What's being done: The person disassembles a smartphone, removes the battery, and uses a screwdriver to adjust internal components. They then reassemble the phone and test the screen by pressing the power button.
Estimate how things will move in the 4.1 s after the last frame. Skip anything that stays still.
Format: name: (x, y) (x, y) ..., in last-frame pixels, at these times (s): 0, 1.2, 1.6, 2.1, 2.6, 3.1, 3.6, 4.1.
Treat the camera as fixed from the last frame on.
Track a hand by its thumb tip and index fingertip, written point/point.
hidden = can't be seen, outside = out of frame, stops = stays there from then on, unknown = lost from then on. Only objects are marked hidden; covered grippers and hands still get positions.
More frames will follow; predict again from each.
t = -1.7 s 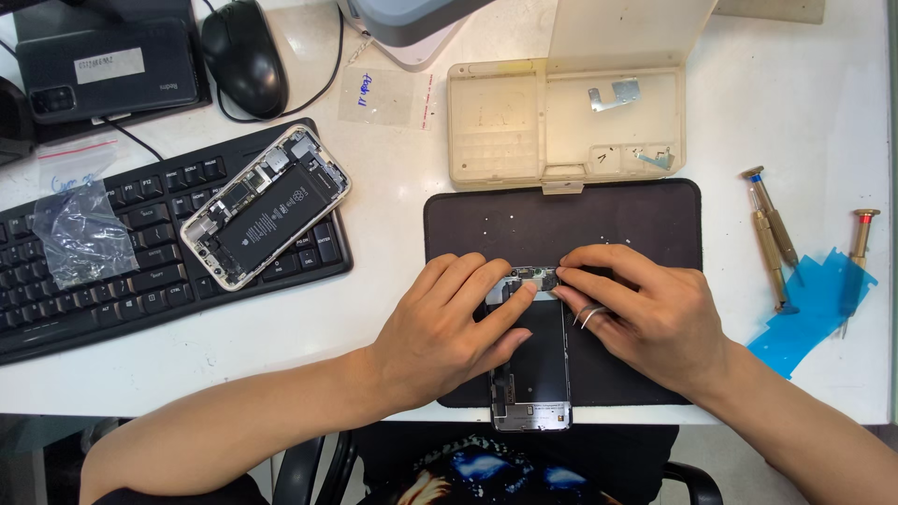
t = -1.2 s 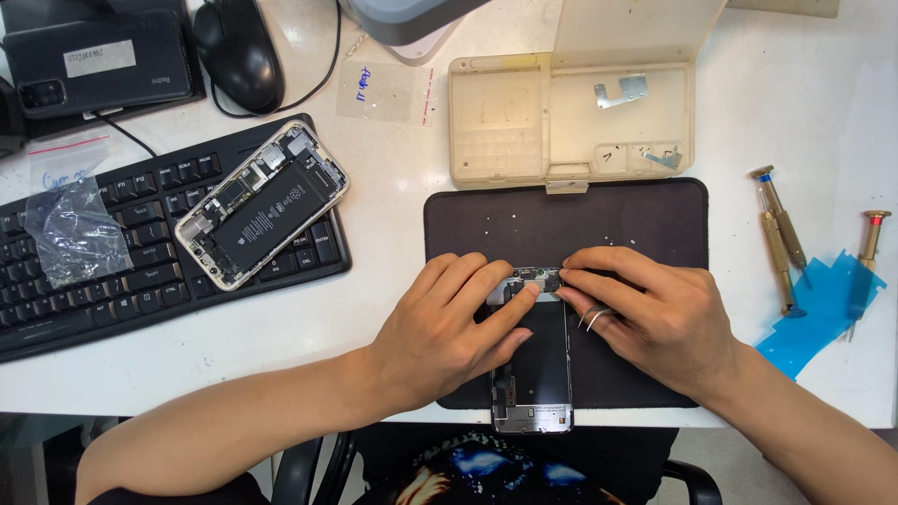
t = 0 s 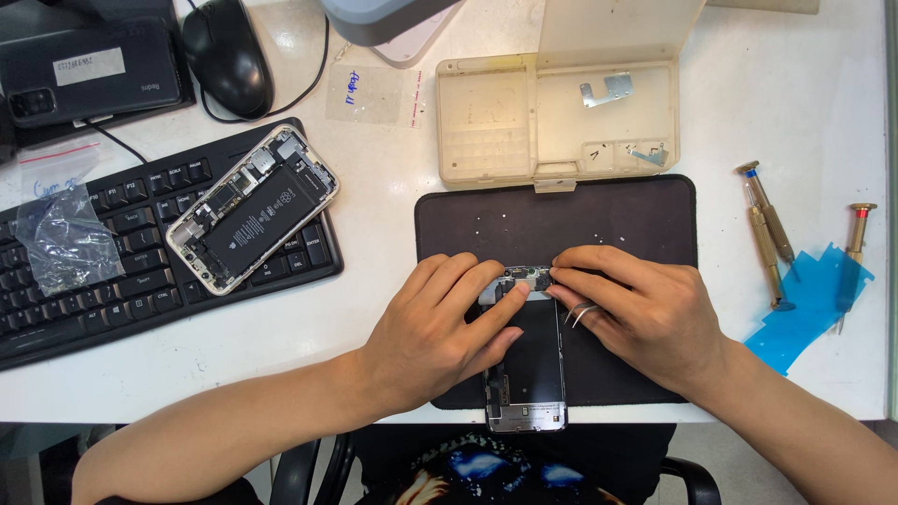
curved metal tweezers: (589, 307) (586, 308) (586, 307) (587, 308) (585, 308) (725, 255) (758, 261) (720, 263)
right hand: (555, 298)/(558, 278) (554, 298)/(557, 275) (554, 297)/(557, 274) (554, 298)/(557, 275) (554, 299)/(557, 275) (677, 254)/(679, 214) (726, 247)/(746, 227) (808, 219)/(829, 198)

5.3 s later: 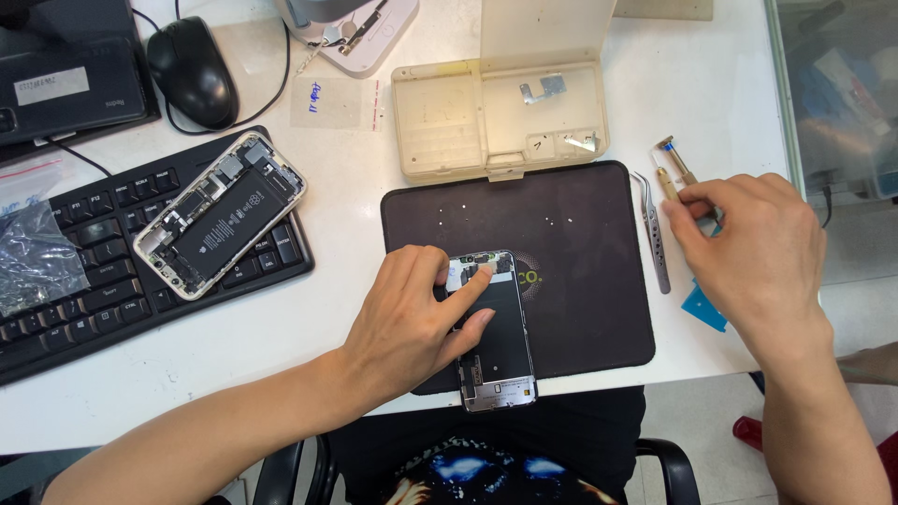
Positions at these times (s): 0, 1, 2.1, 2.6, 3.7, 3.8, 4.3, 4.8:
gold screwdriver with black cap: (679, 205) (536, 174) (543, 208) (537, 209) (538, 229) (535, 235) (532, 234) (496, 259)
right hand: (674, 205)/(691, 201) (538, 171)/(558, 130) (539, 211)/(570, 145) (529, 212)/(557, 149) (533, 228)/(567, 171) (529, 236)/(559, 181) (524, 238)/(550, 185) (515, 263)/(504, 230)

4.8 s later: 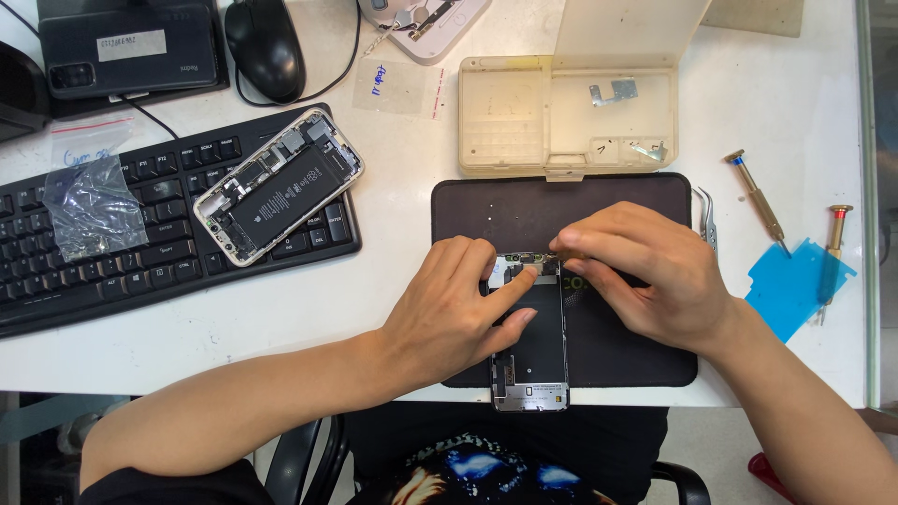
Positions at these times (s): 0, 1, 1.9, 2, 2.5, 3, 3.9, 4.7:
gold screwdriver with black cap: (572, 252) (563, 254) (556, 254) (556, 254) (562, 251) (550, 259) stops
right hand: (568, 265)/(568, 229) (584, 272)/(558, 236) (556, 266)/(540, 227) (567, 265)/(547, 230) (557, 266)/(551, 218) (556, 278)/(541, 243) (564, 263)/(542, 224) (555, 269)/(539, 231)

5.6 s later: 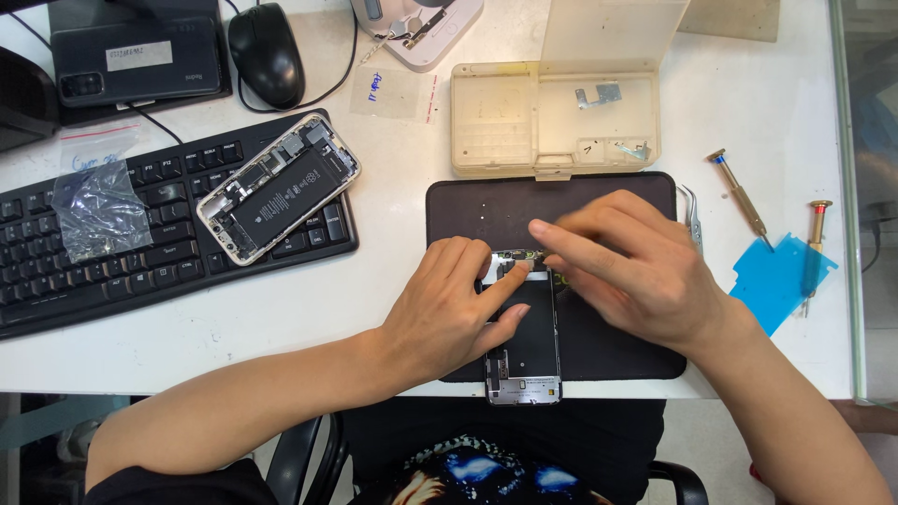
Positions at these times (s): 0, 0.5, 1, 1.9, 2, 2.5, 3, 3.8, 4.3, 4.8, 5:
gold screwdriver with black cap: (549, 252) (577, 239) (564, 182) (584, 214) (582, 223) (570, 234) (571, 232) (569, 232) (569, 233) (580, 249) (573, 256)
left hand: (522, 317)/(521, 267) (521, 317)/(520, 267) (520, 316)/(518, 266) (522, 312)/(518, 268) (521, 302)/(522, 266) (522, 295)/(526, 271) (523, 291)/(526, 266) (524, 292)/(524, 272) (523, 295)/(527, 269) stops
right hand: (550, 264)/(530, 224) (558, 254)/(570, 189) (550, 193)/(576, 134) (567, 219)/(601, 145) (561, 229)/(594, 156) (546, 243)/(575, 167) (548, 243)/(576, 170) (545, 242)/(576, 169) (545, 244)/(573, 171) (560, 254)/(593, 190) (556, 261)/(584, 197)

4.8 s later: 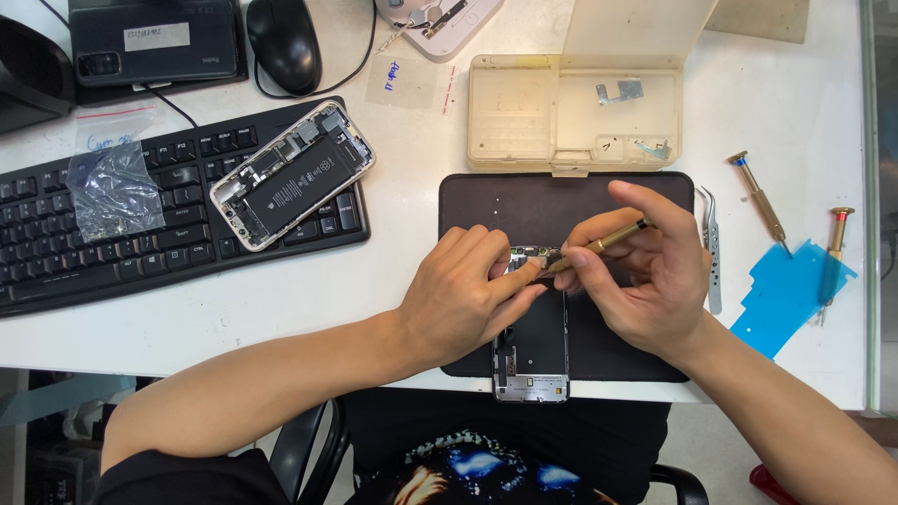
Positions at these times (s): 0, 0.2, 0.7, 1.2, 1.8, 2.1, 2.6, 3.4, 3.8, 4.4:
gold screwdriver with black cap: (596, 247) (589, 254) (584, 250) (582, 248) (587, 255) (610, 247) (604, 247) (577, 262) (575, 257) (557, 260)
right hand: (575, 252)/(613, 187) (570, 259)/(603, 194) (563, 258)/(595, 191) (563, 256)/(590, 186) (570, 255)/(600, 195) (593, 242)/(620, 197) (582, 244)/(606, 200) (573, 278)/(561, 237) (578, 270)/(567, 236) (548, 273)/(556, 241)

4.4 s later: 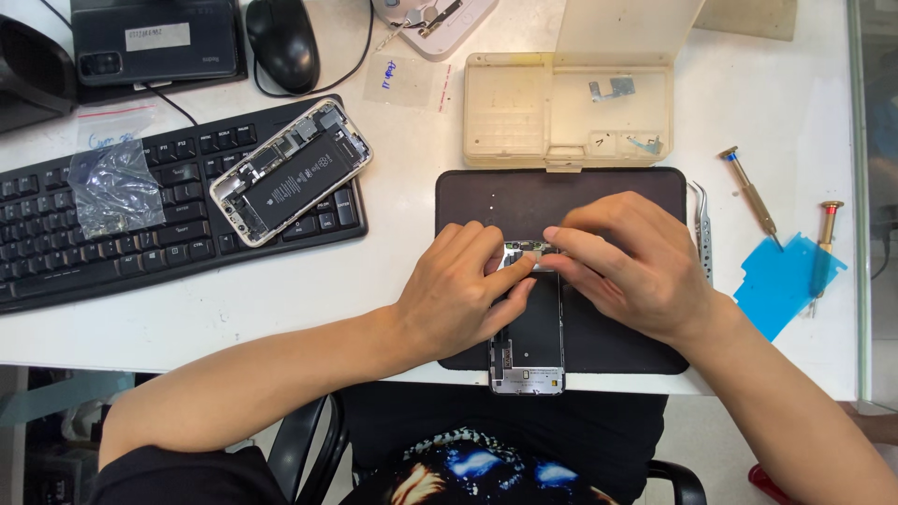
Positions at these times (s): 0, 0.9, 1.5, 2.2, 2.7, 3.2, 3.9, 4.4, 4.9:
gold screwdriver with black cap: (553, 250) (557, 189) (578, 191) (574, 219) (573, 223) (574, 223) (577, 241) (544, 238) (523, 242)
left hand: (529, 289)/(534, 258) (525, 299)/(524, 255) (526, 294)/(527, 260) (531, 280)/(534, 257) (529, 280)/(533, 257) (530, 280)/(531, 257) (538, 313)/(525, 256) stops
right hand: (545, 263)/(551, 230) (552, 194)/(575, 170) (572, 186)/(594, 139) (561, 219)/(582, 163) (564, 223)/(585, 167) (563, 223)/(585, 166) (557, 249)/(599, 203) (521, 252)/(545, 210) (516, 252)/(515, 224)

